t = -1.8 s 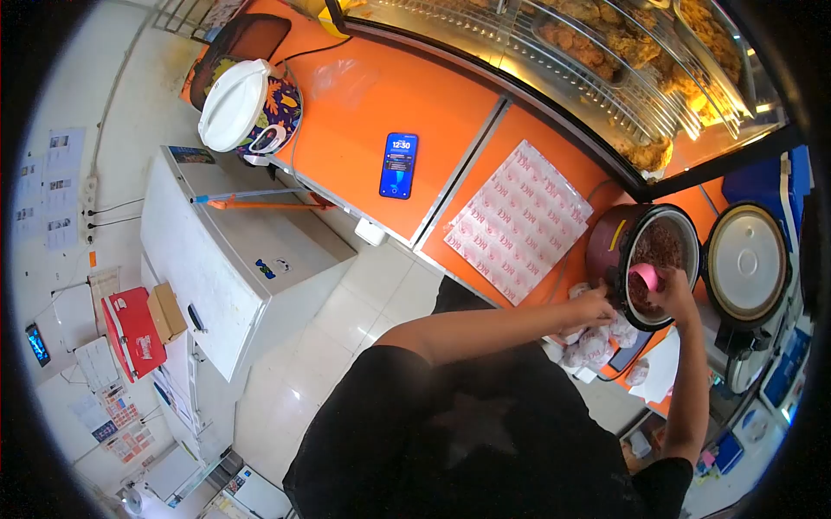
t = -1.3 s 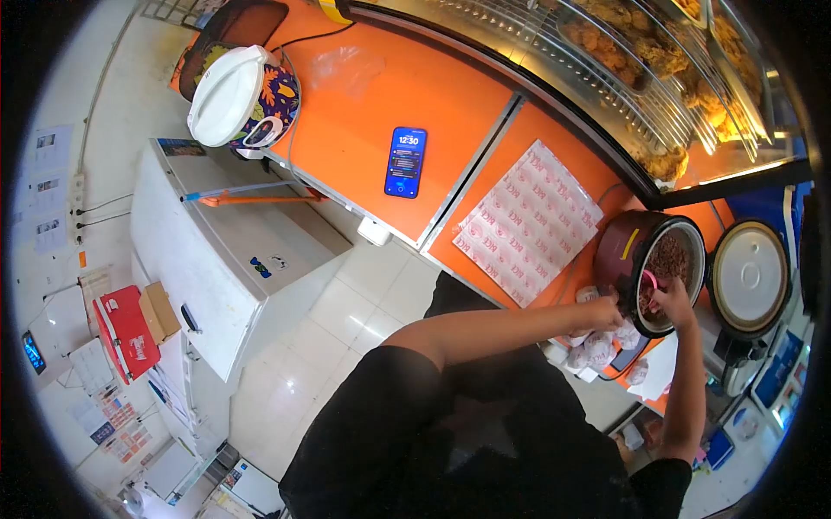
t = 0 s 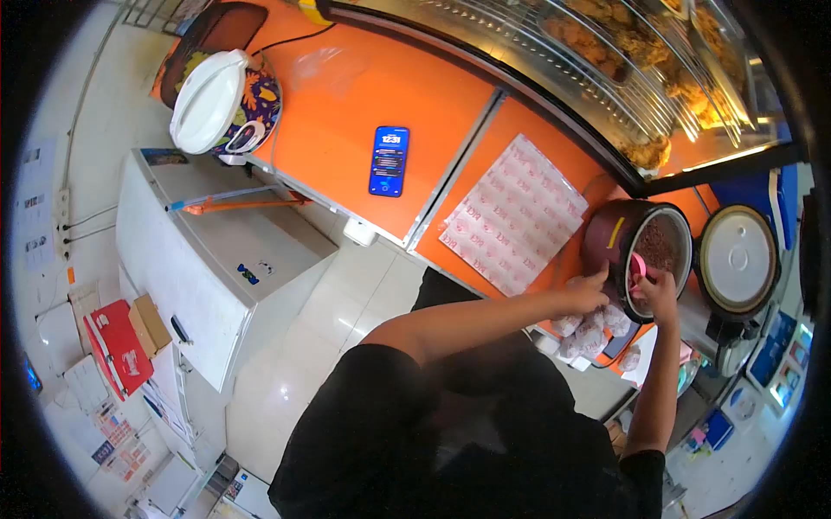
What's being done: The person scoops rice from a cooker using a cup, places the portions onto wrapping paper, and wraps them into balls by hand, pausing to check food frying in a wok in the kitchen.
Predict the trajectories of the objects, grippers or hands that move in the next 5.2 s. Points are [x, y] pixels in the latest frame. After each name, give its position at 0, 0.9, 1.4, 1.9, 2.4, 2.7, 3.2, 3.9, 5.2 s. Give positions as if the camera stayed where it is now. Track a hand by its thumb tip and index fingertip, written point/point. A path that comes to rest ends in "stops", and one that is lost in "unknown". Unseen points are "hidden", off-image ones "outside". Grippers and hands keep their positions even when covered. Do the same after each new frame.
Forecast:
pink plastic cup: [638, 267] [634, 241] [653, 239] [644, 246] [638, 245] [613, 237] [641, 242] [616, 245] [508, 226]
left hand: [603, 303]/[602, 264] [606, 301]/[613, 263] [600, 301]/[604, 258] [601, 300]/[606, 261] [603, 300]/[609, 263] [597, 296]/[609, 262] [602, 295]/[610, 260] [604, 300]/[612, 263] [481, 251]/[491, 192]
right hand: [636, 277]/[632, 273] [642, 258]/[642, 262] [653, 262]/[667, 252] [654, 267]/[660, 266] [653, 266]/[651, 263] [631, 266]/[631, 260] [652, 273]/[666, 267] [650, 276]/[644, 269] [510, 248]/[524, 223]

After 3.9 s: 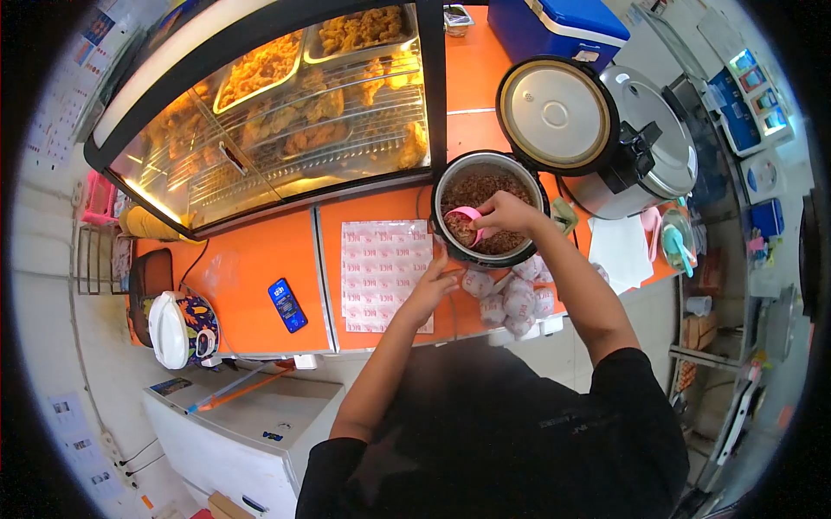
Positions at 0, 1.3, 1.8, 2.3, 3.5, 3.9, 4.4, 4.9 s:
pink plastic cup: [465, 224] [396, 286] [398, 288] [410, 280] [483, 191] stops
pink-printed wrapping paper: [386, 278] [386, 278] [386, 278] [386, 278] [376, 283] [379, 290] [381, 292] [380, 299]
left hand: [454, 278]/[445, 247] [370, 318]/[344, 278] [339, 272]/[349, 257] [363, 281]/[349, 256] [359, 274]/[357, 262] [342, 287]/[343, 284] [350, 285]/[350, 281] [356, 305]/[356, 312]
right hand: [474, 226]/[473, 224] [374, 303]/[364, 281] [343, 317]/[339, 295] [372, 303]/[365, 281] [391, 275]/[386, 257] [376, 316]/[372, 288] [382, 321]/[380, 290] [383, 323]/[382, 296]

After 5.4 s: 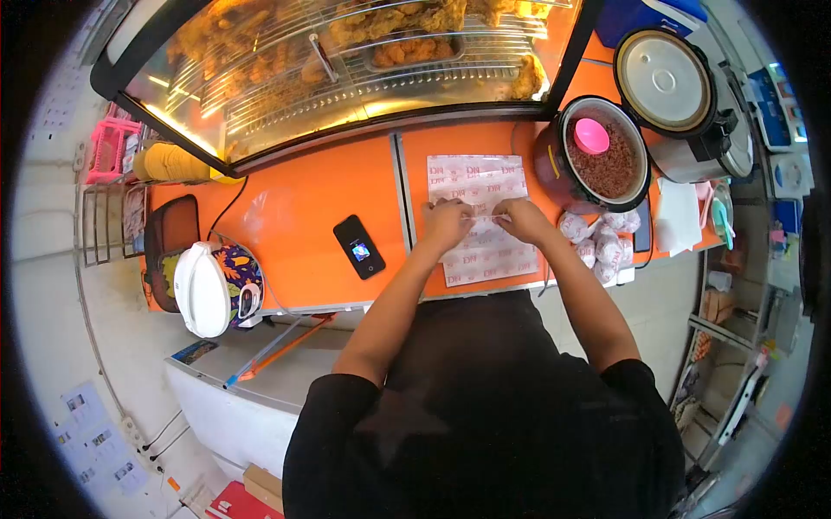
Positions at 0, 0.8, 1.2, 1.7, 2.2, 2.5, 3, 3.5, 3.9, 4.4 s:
pink-printed wrapping paper: [482, 223] [482, 227] [483, 236] [484, 230] [496, 252] [552, 260] [650, 277] [678, 257] [677, 239] [683, 241]
left hand: [473, 224]/[470, 215] [464, 227]/[465, 219] [460, 248]/[466, 233] [463, 229]/[461, 222] [491, 254]/[502, 239] [550, 264]/[559, 251] [642, 296]/[647, 265] [643, 266]/[648, 232] [609, 260]/[603, 234] [598, 252]/[591, 228]
right hand: [499, 221]/[497, 214] [502, 224]/[499, 214] [509, 249]/[507, 228] [503, 224]/[502, 213] [514, 246]/[512, 242] [566, 244]/[562, 245] [650, 293]/[641, 258] [683, 250]/[676, 246] [682, 234]/[687, 241] [619, 144]/[621, 151]

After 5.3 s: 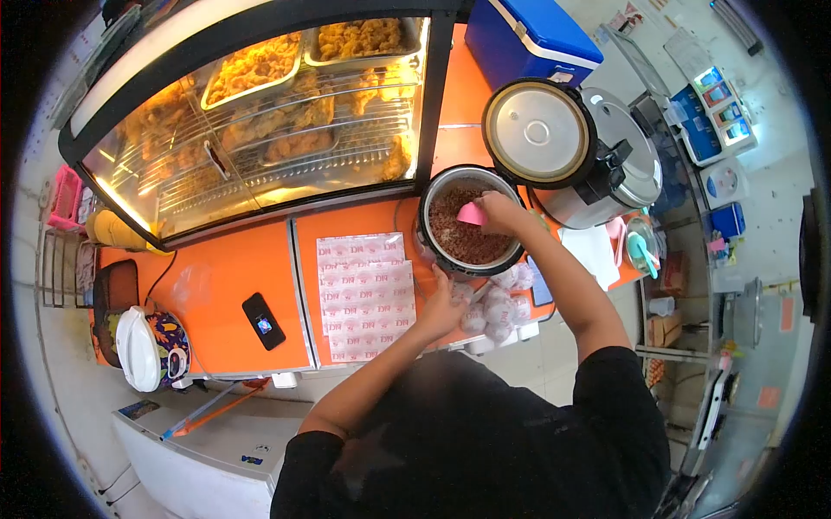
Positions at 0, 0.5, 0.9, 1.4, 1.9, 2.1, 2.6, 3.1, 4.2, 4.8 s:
pink plastic cup: [471, 214] [455, 242] [457, 207] [449, 227] [453, 221] [439, 227] [457, 227] [406, 292] [396, 276] [460, 200]
left hand: [465, 298]/[431, 263] [472, 296]/[436, 263] [453, 293]/[427, 264] [450, 293]/[434, 260] [448, 291]/[430, 256] [449, 295]/[433, 255] [432, 299]/[421, 266] [375, 338]/[347, 305] [332, 297]/[320, 270] [346, 294]/[338, 270]
right hand: [485, 227]/[477, 205] [470, 251]/[463, 242] [464, 227]/[465, 217] [459, 235]/[459, 229] [459, 238]/[468, 233] [446, 241]/[453, 240] [485, 229]/[474, 228] [422, 285]/[398, 286] [372, 301]/[373, 270] [395, 349]/[394, 330]

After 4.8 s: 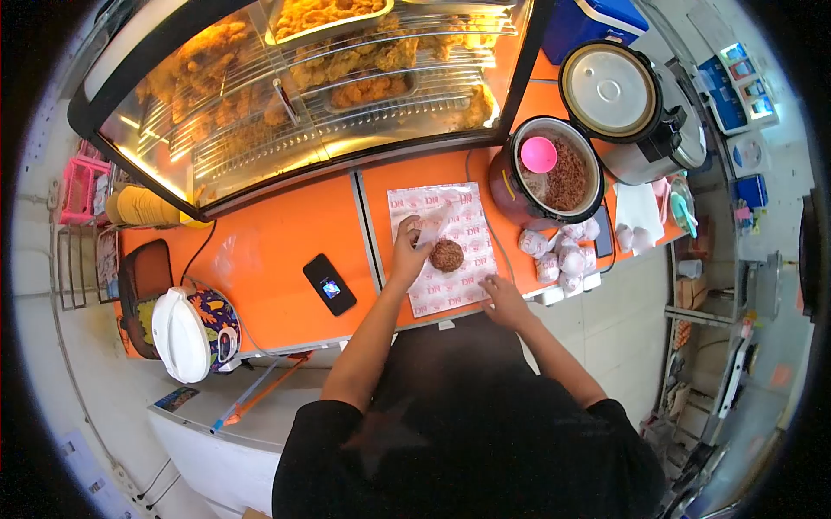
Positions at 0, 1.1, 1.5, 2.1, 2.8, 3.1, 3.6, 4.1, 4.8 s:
pink-printed wrapping paper: [447, 257] [443, 260] [441, 269] [441, 258] [442, 254] [444, 261] [438, 257] [440, 269] [527, 283]
left hand: [432, 246]/[422, 221] [405, 256]/[401, 251] [417, 280]/[412, 292] [438, 264]/[433, 252] [418, 259]/[420, 250] [422, 280]/[425, 266] [416, 266]/[413, 258] [424, 270]/[436, 254] [511, 288]/[519, 274]
right hand: [484, 301]/[482, 281] [451, 293]/[450, 261] [451, 291]/[450, 263] [453, 260]/[455, 257] [463, 249]/[465, 241] [463, 262]/[463, 252] [466, 259]/[465, 254] [454, 269]/[452, 261] [535, 282]/[539, 270]

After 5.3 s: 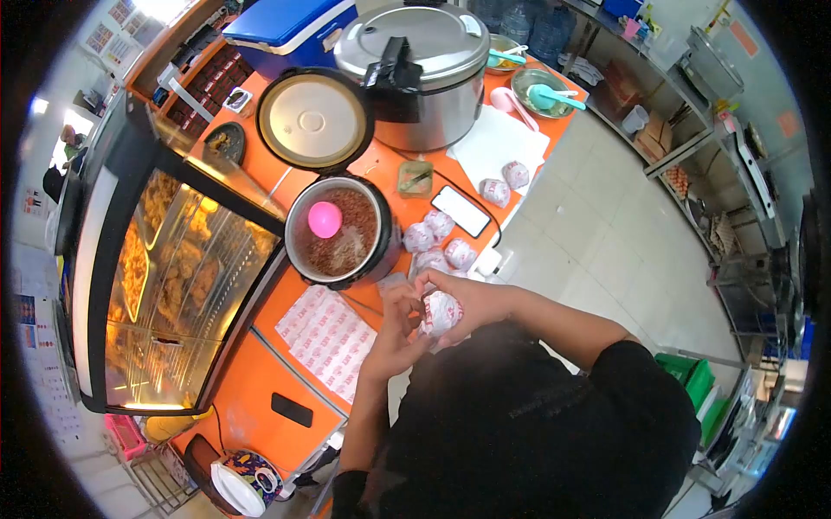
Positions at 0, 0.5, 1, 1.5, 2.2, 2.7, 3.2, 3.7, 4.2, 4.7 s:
pink plastic cup: [325, 219] [325, 219] [325, 219] [317, 229] [345, 227] [348, 251] [320, 240] [329, 258] [326, 250] [324, 261]
pink-printed wrapping paper: [440, 313] [496, 158] [461, 143] [449, 167] hidden hidden hidden hidden hidden hidden
left hand: [428, 338]/[415, 292] [460, 243]/[432, 212] [380, 337]/[362, 332] [341, 323]/[333, 314] [381, 262]/[341, 283] [385, 252]/[357, 275] [383, 265]/[336, 294] [375, 281]/[327, 297] [372, 284]/[325, 298] [364, 291]/[322, 297]
right hand: [442, 350]/[415, 298] [480, 158]/[492, 150] [449, 143]/[455, 138] [321, 223]/[322, 216] [356, 224]/[346, 215] [353, 249]/[355, 239] [334, 245]/[325, 234] [334, 265]/[341, 250] [326, 252]/[324, 243] [325, 268]/[335, 256]

